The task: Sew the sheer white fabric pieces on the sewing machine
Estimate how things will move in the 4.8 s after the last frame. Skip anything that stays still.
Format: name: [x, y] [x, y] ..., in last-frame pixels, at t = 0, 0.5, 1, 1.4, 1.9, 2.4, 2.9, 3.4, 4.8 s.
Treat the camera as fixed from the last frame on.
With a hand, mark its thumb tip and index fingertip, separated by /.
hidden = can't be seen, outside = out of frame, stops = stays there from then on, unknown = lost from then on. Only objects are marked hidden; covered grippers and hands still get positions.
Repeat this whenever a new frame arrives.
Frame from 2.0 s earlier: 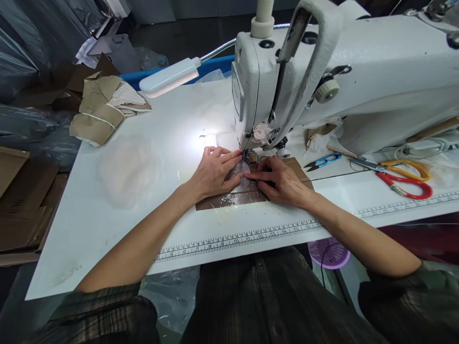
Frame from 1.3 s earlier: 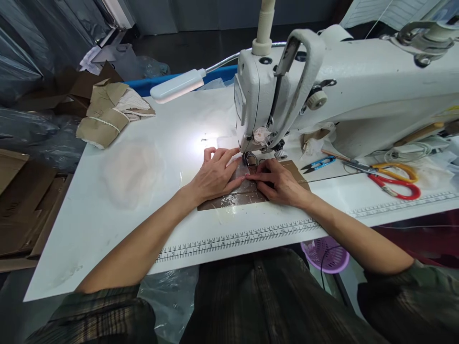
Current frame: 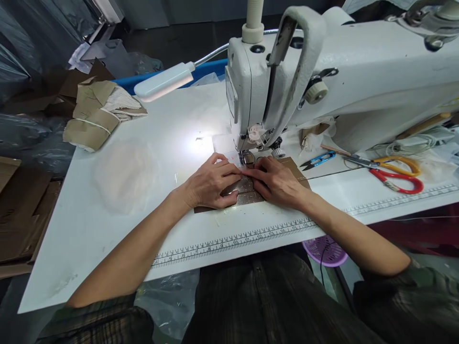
sheer white fabric piece: [233, 161] [231, 157] [229, 151] [226, 147] [227, 141] [228, 144] [225, 146] stops
sheer white fabric piece: hidden hidden hidden hidden hidden hidden hidden [112, 179] [222, 186]
left hand: [237, 191]/[242, 185] [237, 187]/[243, 174] [241, 184]/[241, 167] [241, 183]/[239, 164] [231, 158]/[233, 149] [230, 147]/[236, 144] [190, 157]/[193, 150] [116, 195]/[119, 199] [219, 177]/[216, 177]
right hand: [254, 181]/[241, 174] [251, 179]/[242, 169] [255, 175]/[246, 168] [264, 157]/[259, 164] [269, 171]/[262, 162] [270, 173]/[265, 167] [267, 178]/[262, 169] [266, 179]/[259, 169] [243, 193]/[235, 173]

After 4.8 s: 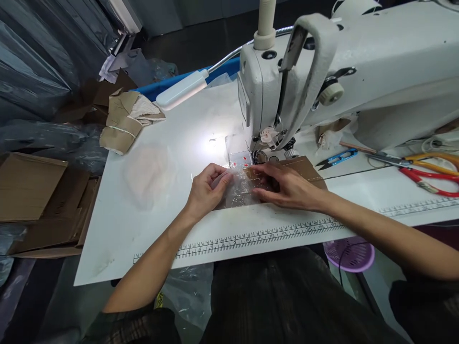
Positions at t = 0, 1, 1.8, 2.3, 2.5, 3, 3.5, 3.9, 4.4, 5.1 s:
sheer white fabric piece: [235, 185] [232, 188] [295, 180] [286, 206] [295, 179] [285, 209] [245, 204] [238, 191] [237, 189] [237, 188]
left hand: [232, 177]/[229, 177] [240, 182]/[231, 163] [235, 179]/[232, 166] [243, 188]/[246, 178] [240, 190]/[246, 179] [256, 212]/[255, 172] [244, 194]/[238, 171] [240, 188]/[236, 170] stops
right hand: [256, 193]/[248, 173] [248, 192]/[248, 189] [318, 182]/[311, 180] [288, 196]/[279, 195] [305, 167]/[298, 171] [293, 197]/[276, 197] [248, 206]/[244, 200] [245, 188]/[253, 193] [252, 181]/[248, 185] [252, 190]/[255, 195]

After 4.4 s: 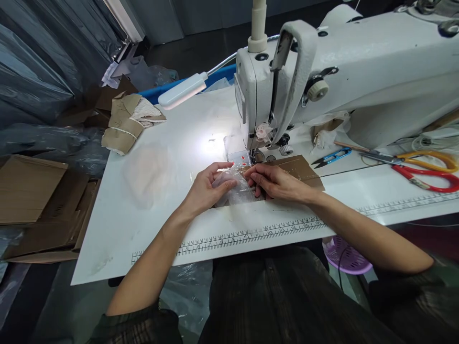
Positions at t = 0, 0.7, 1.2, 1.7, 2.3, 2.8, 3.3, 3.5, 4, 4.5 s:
sheer white fabric piece: [235, 186] [235, 185] [240, 185] [238, 181] [243, 183] [240, 179] [239, 191] [238, 193] [247, 185] [245, 189]
left hand: [238, 182]/[234, 167] [239, 184]/[236, 169] [237, 177]/[235, 168] [247, 189]/[246, 190] [252, 200]/[254, 192] [239, 198]/[236, 196] [228, 212]/[227, 214] [257, 233]/[250, 236] [259, 192]/[248, 178] [246, 178]/[237, 182]
right hand: [249, 178]/[245, 182] [250, 187]/[252, 191] [253, 184]/[257, 188] [253, 177]/[257, 181] [284, 164]/[290, 170] [265, 208]/[268, 209] [274, 171]/[277, 177] [288, 168]/[291, 177] [307, 176]/[309, 175] [258, 194]/[263, 194]

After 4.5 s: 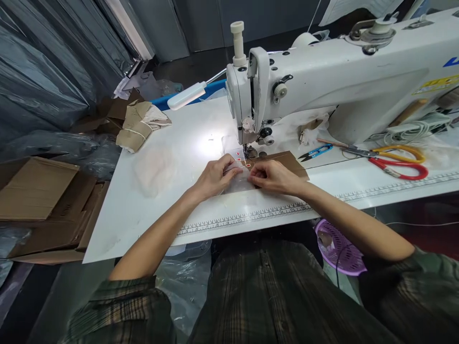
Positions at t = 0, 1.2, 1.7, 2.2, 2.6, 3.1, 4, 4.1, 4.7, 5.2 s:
sheer white fabric piece: [237, 178] [228, 175] [232, 174] [232, 174] [234, 174] [235, 174] [239, 170] stops
left hand: [238, 169]/[230, 172] [245, 184]/[246, 184] [251, 198]/[252, 197] [255, 207]/[256, 208] [253, 205]/[254, 205] [253, 205]/[254, 204] [243, 167]/[242, 161] [242, 165]/[242, 160] [242, 168]/[244, 156] [242, 166]/[243, 155]
right hand: [249, 182]/[254, 182] [293, 253]/[294, 254] [274, 172]/[272, 175] [283, 157]/[290, 162] [257, 171]/[244, 172] [264, 181]/[250, 184] [259, 175]/[247, 175] [259, 174]/[246, 174] [257, 172]/[245, 167] [257, 170]/[245, 166]

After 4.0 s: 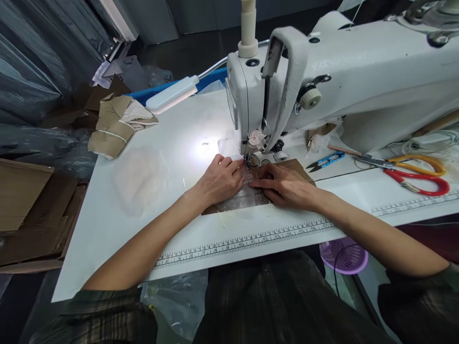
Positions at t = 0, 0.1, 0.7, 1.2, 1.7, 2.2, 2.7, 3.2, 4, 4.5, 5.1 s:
left hand: [245, 180]/[243, 172] [244, 178]/[243, 170] [243, 181]/[245, 166] [243, 178]/[244, 165] [243, 182]/[247, 168] [243, 181]/[246, 168] [244, 184]/[246, 171] [245, 186]/[246, 181] [247, 180]/[245, 170] [231, 174]/[231, 164] [245, 197]/[246, 193]
right hand: [263, 190]/[249, 189] [263, 190]/[248, 188] [261, 187]/[247, 180] [261, 184]/[247, 178] [261, 187]/[248, 181] [262, 187]/[247, 181] [262, 188]/[247, 183] [263, 188]/[248, 182] [262, 184]/[250, 173] [271, 181]/[260, 171] [263, 181]/[256, 180]

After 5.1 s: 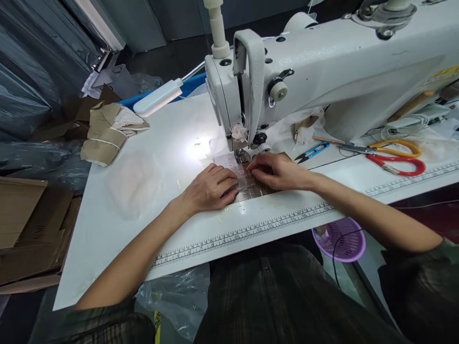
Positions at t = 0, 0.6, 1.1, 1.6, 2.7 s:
sheer white fabric piece: [234, 176] [233, 175] [231, 167] [229, 165] [223, 152]
left hand: [237, 191]/[238, 187] [238, 200]/[240, 192] [238, 195]/[240, 186] [238, 192]/[239, 180] [241, 186]/[236, 165]
right hand: [253, 175]/[247, 174] [252, 178]/[239, 178] [250, 175]/[239, 170] [249, 176]/[238, 170] [251, 170]/[242, 166]

